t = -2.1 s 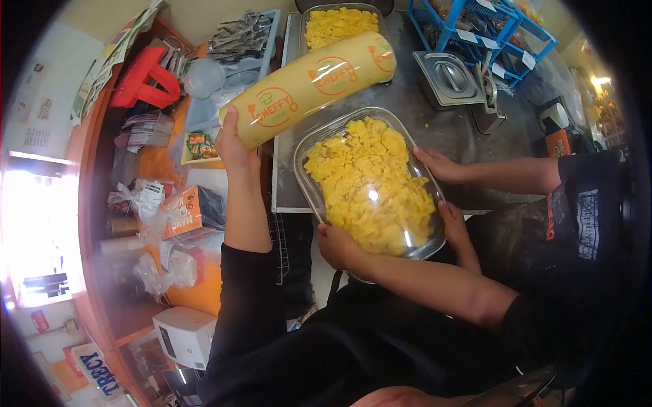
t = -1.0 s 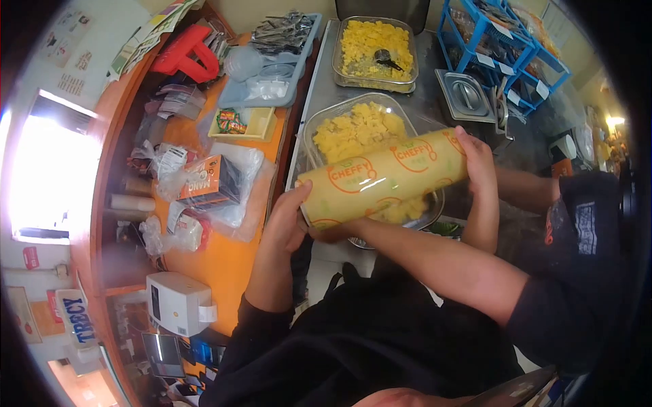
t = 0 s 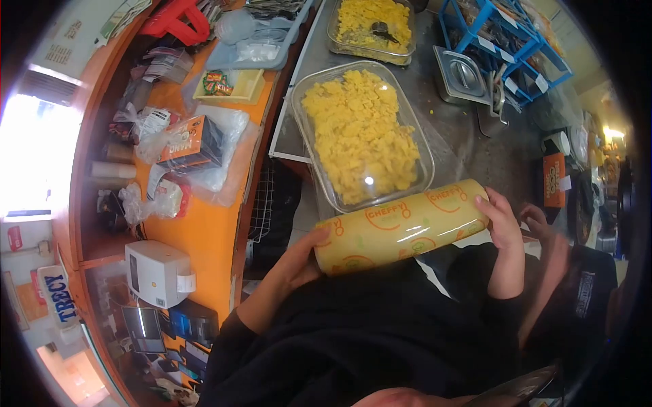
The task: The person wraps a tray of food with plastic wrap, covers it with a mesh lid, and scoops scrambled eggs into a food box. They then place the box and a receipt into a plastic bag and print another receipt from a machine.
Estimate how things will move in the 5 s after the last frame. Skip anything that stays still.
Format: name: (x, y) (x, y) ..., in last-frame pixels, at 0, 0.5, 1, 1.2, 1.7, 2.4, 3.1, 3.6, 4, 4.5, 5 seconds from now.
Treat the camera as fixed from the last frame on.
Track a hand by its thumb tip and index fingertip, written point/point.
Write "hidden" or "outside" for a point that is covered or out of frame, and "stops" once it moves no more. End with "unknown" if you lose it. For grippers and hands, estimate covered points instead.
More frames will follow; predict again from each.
roll of plastic wrap: (401, 227) (390, 236) (372, 241) (369, 244) (373, 243) (368, 247) (374, 240) (372, 238) (355, 245) (322, 278) (398, 262)
left hand: (327, 223)/(350, 225) (342, 232)/(353, 229) (351, 246)/(356, 233) (346, 247)/(350, 235) (345, 253)/(346, 238) (335, 268)/(335, 254) (343, 256)/(344, 243) (341, 261)/(341, 246) (322, 271)/(323, 256) (311, 297)/(299, 288) (382, 272)/(378, 265)
right hand: (476, 200)/(468, 193) (447, 210)/(446, 210) (334, 223)/(328, 211) (330, 226)/(332, 224) (303, 238)/(312, 231) (314, 243)/(319, 238) (359, 215)/(352, 201) (359, 214)/(348, 209) (359, 213)/(351, 211) (384, 226)/(375, 228) (421, 244)/(416, 250)

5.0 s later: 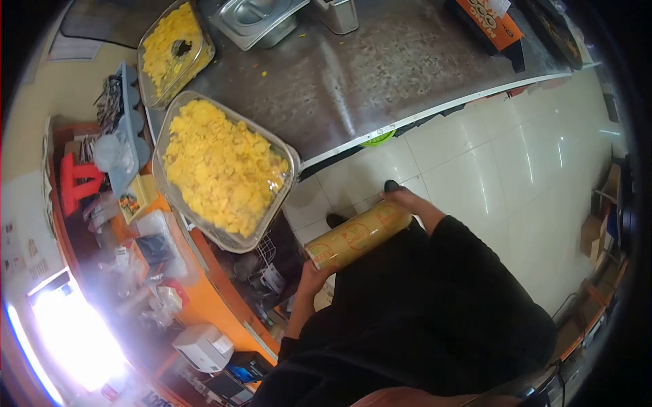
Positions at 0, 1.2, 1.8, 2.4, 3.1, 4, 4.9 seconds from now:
full steel tray of scrambled eggs: (224, 169) (220, 168) (216, 170) (201, 172) (220, 163) (219, 150) (219, 150)
black scoop: (181, 49) (181, 49) (181, 49) (181, 49) (181, 49) (181, 49) (161, 44)
left hand: (336, 264)/(333, 256) (229, 236)/(235, 218) (221, 240)/(223, 221) (174, 246)/(182, 227) (180, 226)/(196, 222) (122, 118)/(120, 125) (119, 84)/(133, 79)
right hand: (379, 195)/(383, 200) (424, 118)/(426, 113) (425, 131)/(424, 121) (475, 45)/(448, 37) (211, 105)/(220, 115) (208, 25)/(227, 26) (175, 14)/(187, 22)

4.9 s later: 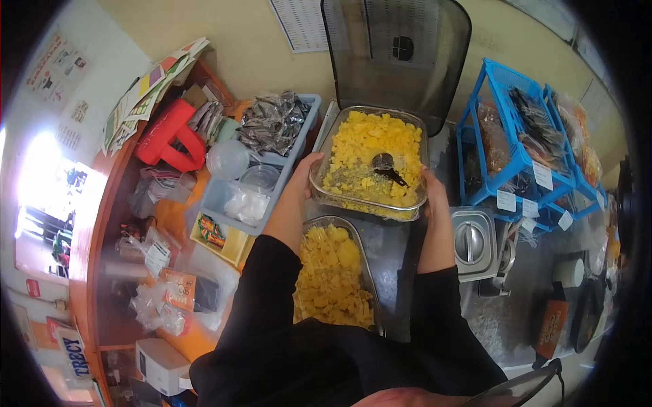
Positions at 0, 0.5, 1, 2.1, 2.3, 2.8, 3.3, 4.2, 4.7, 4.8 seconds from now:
partly filled steel tray of scrambled eggs: (372, 161) (370, 168) (322, 281) (316, 294) (318, 294) (318, 295) (320, 293) (324, 290) stops
black scoop: (386, 167) (386, 180) (339, 301) (330, 311) (332, 310) (331, 312) (333, 309) (337, 303) stops
black mesh food cover: (399, 56) (399, 56) (399, 56) (399, 56) (399, 56) (399, 56) (398, 110) (373, 159) (322, 299) (324, 307)
left hand: (321, 152)/(330, 155) (304, 177)/(318, 176) (257, 328)/(265, 304) (262, 335)/(266, 317) (266, 336)/(270, 318) (263, 335)/(266, 325) (256, 340)/(281, 326) (264, 327)/(285, 316) (264, 302)/(278, 293) (260, 301)/(274, 291)
right hand: (425, 164)/(417, 171) (433, 181)/(420, 185) (396, 298)/(385, 298) (375, 311)/(368, 304) (375, 312)/(369, 306) (381, 229)/(388, 212) (441, 166)/(440, 162) (322, 252)/(324, 222) (299, 404)/(282, 389) outside/(292, 401)

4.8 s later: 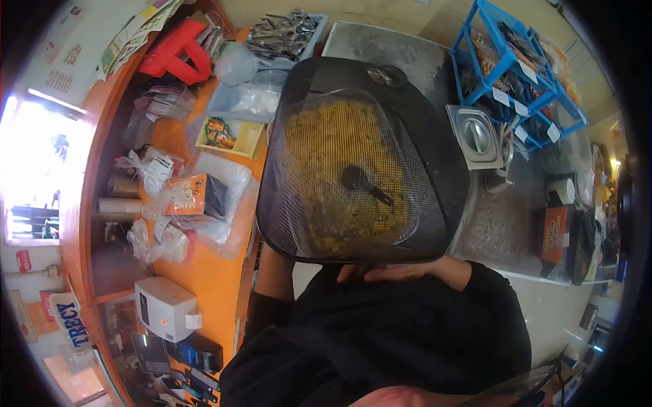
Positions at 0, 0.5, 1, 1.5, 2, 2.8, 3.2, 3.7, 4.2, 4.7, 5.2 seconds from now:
partly filled steel tray of scrambled eggs: (346, 175) (343, 173) (342, 175) (341, 176) (348, 170) hidden hidden (384, 58) (391, 62) stops
black scoop: (361, 182) (358, 182) (357, 182) (356, 182) (364, 180) hidden hidden (394, 71) stops
black mesh food cover: (362, 161) (371, 157) (356, 160) (339, 165) (348, 156) hidden hidden (375, 62) (389, 75) stops
orange katsu food box: (555, 234) (555, 234) (555, 234) (555, 234) (555, 234) (555, 234) (555, 234) (555, 234) (555, 234) (554, 234) (521, 235)
right hand: (365, 279)/(343, 273) (449, 208)/(450, 210) (444, 214)/(430, 215) (414, 201)/(413, 189) (407, 144)/(391, 136) unknown

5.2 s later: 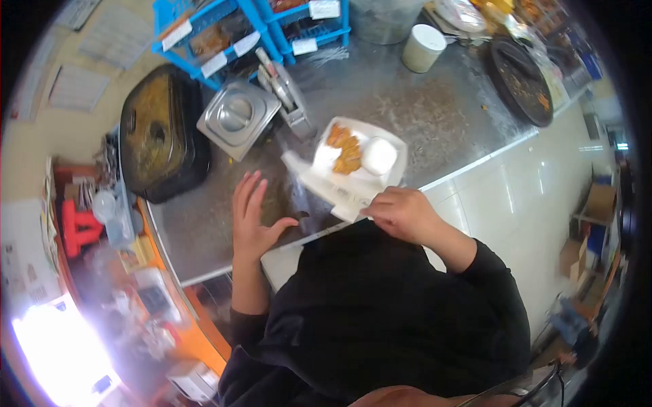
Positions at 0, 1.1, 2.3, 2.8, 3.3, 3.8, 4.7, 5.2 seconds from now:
orange katsu food box: (351, 165) (304, 200) (309, 199) (308, 200) (293, 209) stops
square steel pan lid: (237, 117) (237, 117) (237, 117) (237, 117) (237, 117) (237, 117) (232, 126) (207, 136)
small clear packet of red seasoning: hidden hidden hidden hidden hidden hidden (302, 72) (324, 75)
left hand: (287, 207)/(268, 182) (254, 192)/(251, 191) (276, 229)/(280, 232) (270, 227)/(273, 232) (241, 235)/(244, 240) (243, 240)/(248, 243) (217, 147)/(211, 151) (189, 153)/(187, 153)
right hand: (378, 219)/(370, 215) outside (270, 139)/(261, 140) (302, 86)/(299, 85) outside outside (277, 179)/(273, 181) (337, 82)/(341, 78)

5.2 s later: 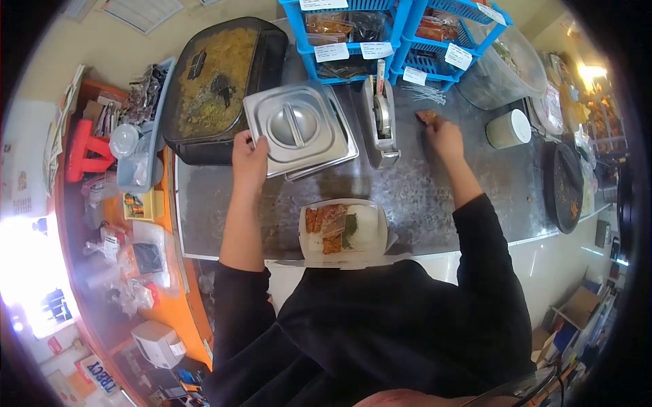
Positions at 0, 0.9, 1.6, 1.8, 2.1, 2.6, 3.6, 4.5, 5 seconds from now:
black scoop: (222, 88) (222, 88) (222, 88) (222, 88) (222, 88) (219, 85) (224, 94) (228, 97) (306, 200)
black mesh food cover: (224, 91) (224, 91) (227, 96) (219, 97) (158, 88) (147, 35) (147, 35) (147, 35) hidden
square steel pan lid: (294, 127) (298, 144) (302, 125) stops
small clear packet of red seasoning: (428, 118) (464, 49) hidden hidden hidden hidden hidden hidden hidden
left hand: (262, 135)/(258, 133) (273, 154)/(262, 151) (199, 164)/(215, 159) (192, 161)/(208, 152) (119, 135)/(136, 117) (171, 105)/(154, 106) (210, 141)/(172, 119) (195, 176)/(179, 145) (268, 277)/(273, 272)
right hand: (430, 127)/(434, 123) (461, 48)/(461, 44) (292, 159)/(287, 152) (248, 176)/(244, 170) (211, 175)/(211, 171) (224, 105)/(226, 102) (229, 86)/(229, 87) (226, 90)/(224, 94) (317, 204)/(316, 195)

